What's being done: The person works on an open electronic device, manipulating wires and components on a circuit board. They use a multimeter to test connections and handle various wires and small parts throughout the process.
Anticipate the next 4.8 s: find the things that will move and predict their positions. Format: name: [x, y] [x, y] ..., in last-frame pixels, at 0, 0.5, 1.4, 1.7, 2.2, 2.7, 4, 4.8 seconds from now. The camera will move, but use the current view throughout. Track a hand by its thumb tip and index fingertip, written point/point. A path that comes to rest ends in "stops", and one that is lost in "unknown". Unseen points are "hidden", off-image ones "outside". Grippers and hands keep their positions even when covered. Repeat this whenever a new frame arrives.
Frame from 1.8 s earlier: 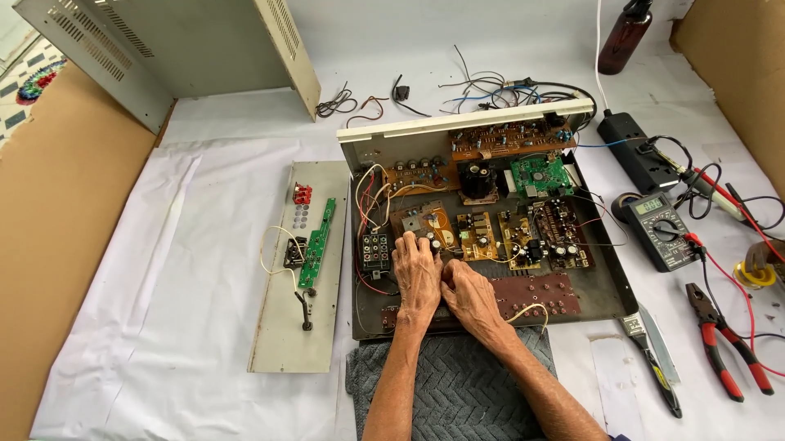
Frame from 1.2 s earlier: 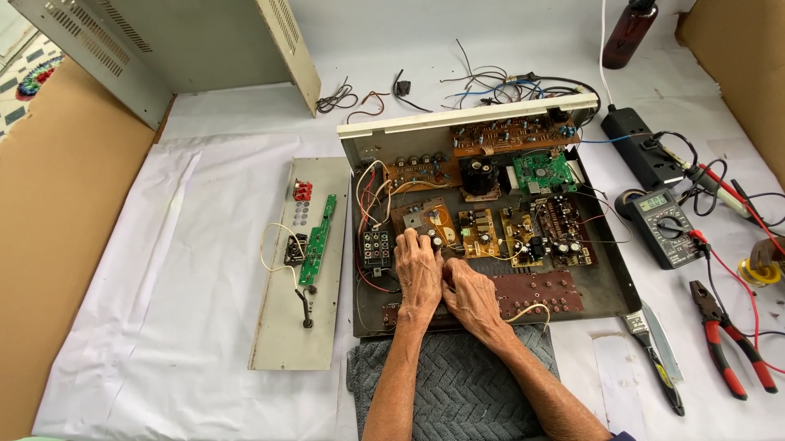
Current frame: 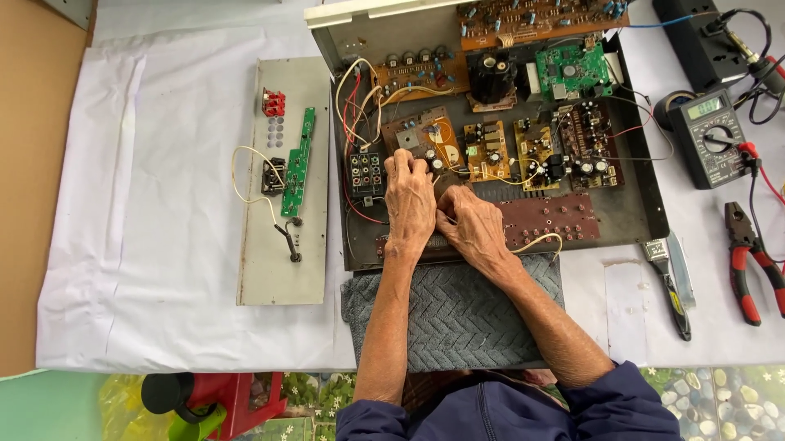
cream-colored wire: [530, 245] [530, 242] [530, 244] [531, 244] [531, 243] [532, 244] [455, 183] [463, 242]
left hand: [430, 175]/[423, 179] [421, 169]/[423, 172] [434, 167]/[425, 168] [434, 166]/[423, 171] [434, 165]/[423, 171] [434, 165]/[423, 172] [436, 159]/[436, 160] [472, 191]/[468, 189]
right hand: [437, 211]/[446, 209] [437, 213]/[443, 211] [436, 214]/[442, 212] [436, 214]/[443, 211] [442, 210]/[442, 202] [445, 211]/[445, 205] [461, 190]/[458, 183] [466, 179]/[460, 175]

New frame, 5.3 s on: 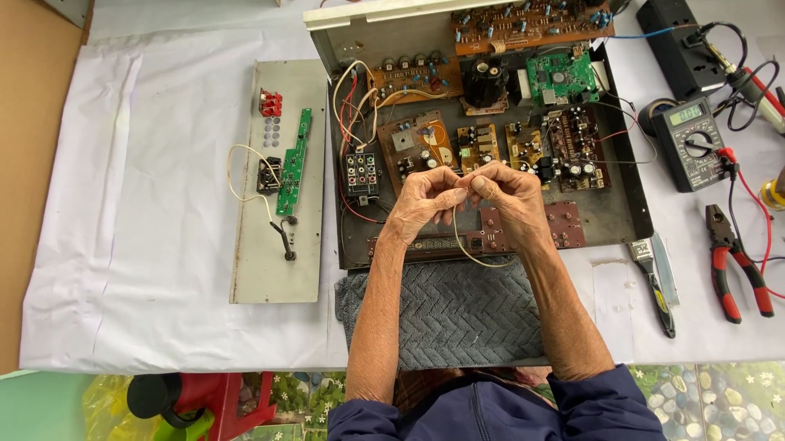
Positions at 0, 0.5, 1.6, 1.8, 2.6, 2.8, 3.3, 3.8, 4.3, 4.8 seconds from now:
cream-colored wire: [460, 243] [462, 249] [461, 250] [461, 250] [460, 255] [459, 254] [452, 240] [466, 241] [489, 243] [489, 247]
left hand: [469, 193]/[466, 195] [475, 198]/[474, 199] [475, 192]/[476, 190] [471, 189]/[473, 186] [480, 198]/[480, 193] [471, 187]/[473, 184] [437, 163]/[436, 158] [440, 164]/[438, 160] [425, 159]/[420, 136] [423, 156]/[420, 151]
right hand: [470, 177]/[465, 182] [473, 182]/[478, 187] [500, 160]/[482, 159] [485, 169]/[474, 157] [478, 177]/[478, 179] [475, 172]/[482, 167] [447, 202]/[452, 194] [448, 206]/[453, 191] [458, 187]/[462, 184] [454, 190]/[459, 186]

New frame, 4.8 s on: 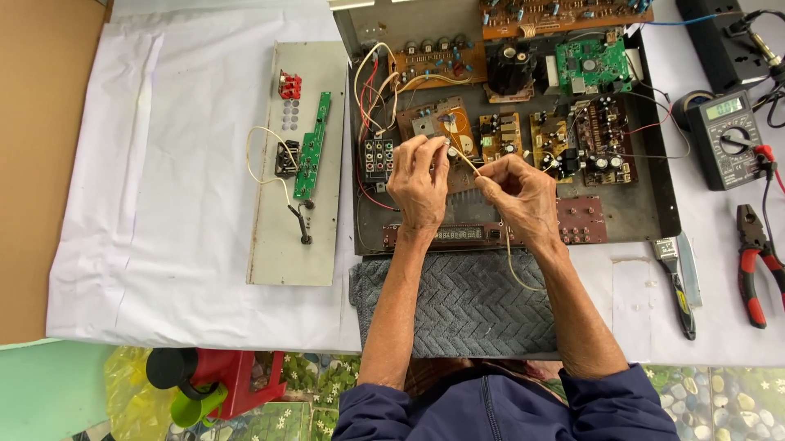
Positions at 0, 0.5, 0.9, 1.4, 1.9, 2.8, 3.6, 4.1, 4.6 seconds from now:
cream-colored wire: [508, 239] [503, 236] [511, 240] [507, 239] [504, 238] [504, 241] [510, 269] stops
left hand: [444, 143]/[442, 138] [442, 145]/[439, 150] [440, 151]/[440, 156] [440, 154]/[438, 158] [440, 157]/[438, 160] [438, 157]/[437, 161] [438, 161]/[437, 162] [435, 157]/[437, 161] [433, 154]/[435, 160]
right hand: [475, 179]/[480, 176] [472, 180]/[477, 178] [482, 174]/[487, 167] [485, 176]/[486, 170] [485, 178]/[483, 170] [492, 174]/[480, 161] [469, 188]/[461, 173] [465, 190]/[457, 172] [468, 200]/[463, 166]

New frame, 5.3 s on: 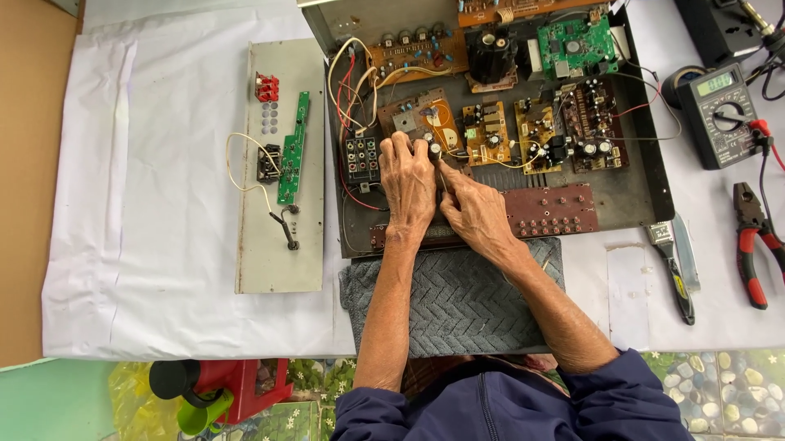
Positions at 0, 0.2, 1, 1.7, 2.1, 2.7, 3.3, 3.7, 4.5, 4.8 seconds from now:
cream-colored wire: [445, 189] [506, 276] [502, 263] [506, 275] [506, 274] [505, 275] [506, 276] [436, 188] [442, 189] [445, 191]
right hand: [447, 195]/[436, 163] [451, 196]/[437, 163] [447, 190]/[442, 153] [450, 196]/[435, 170] [454, 196]/[437, 174] [451, 195]/[439, 180] [446, 198]/[443, 190] [449, 197]/[447, 188] stops

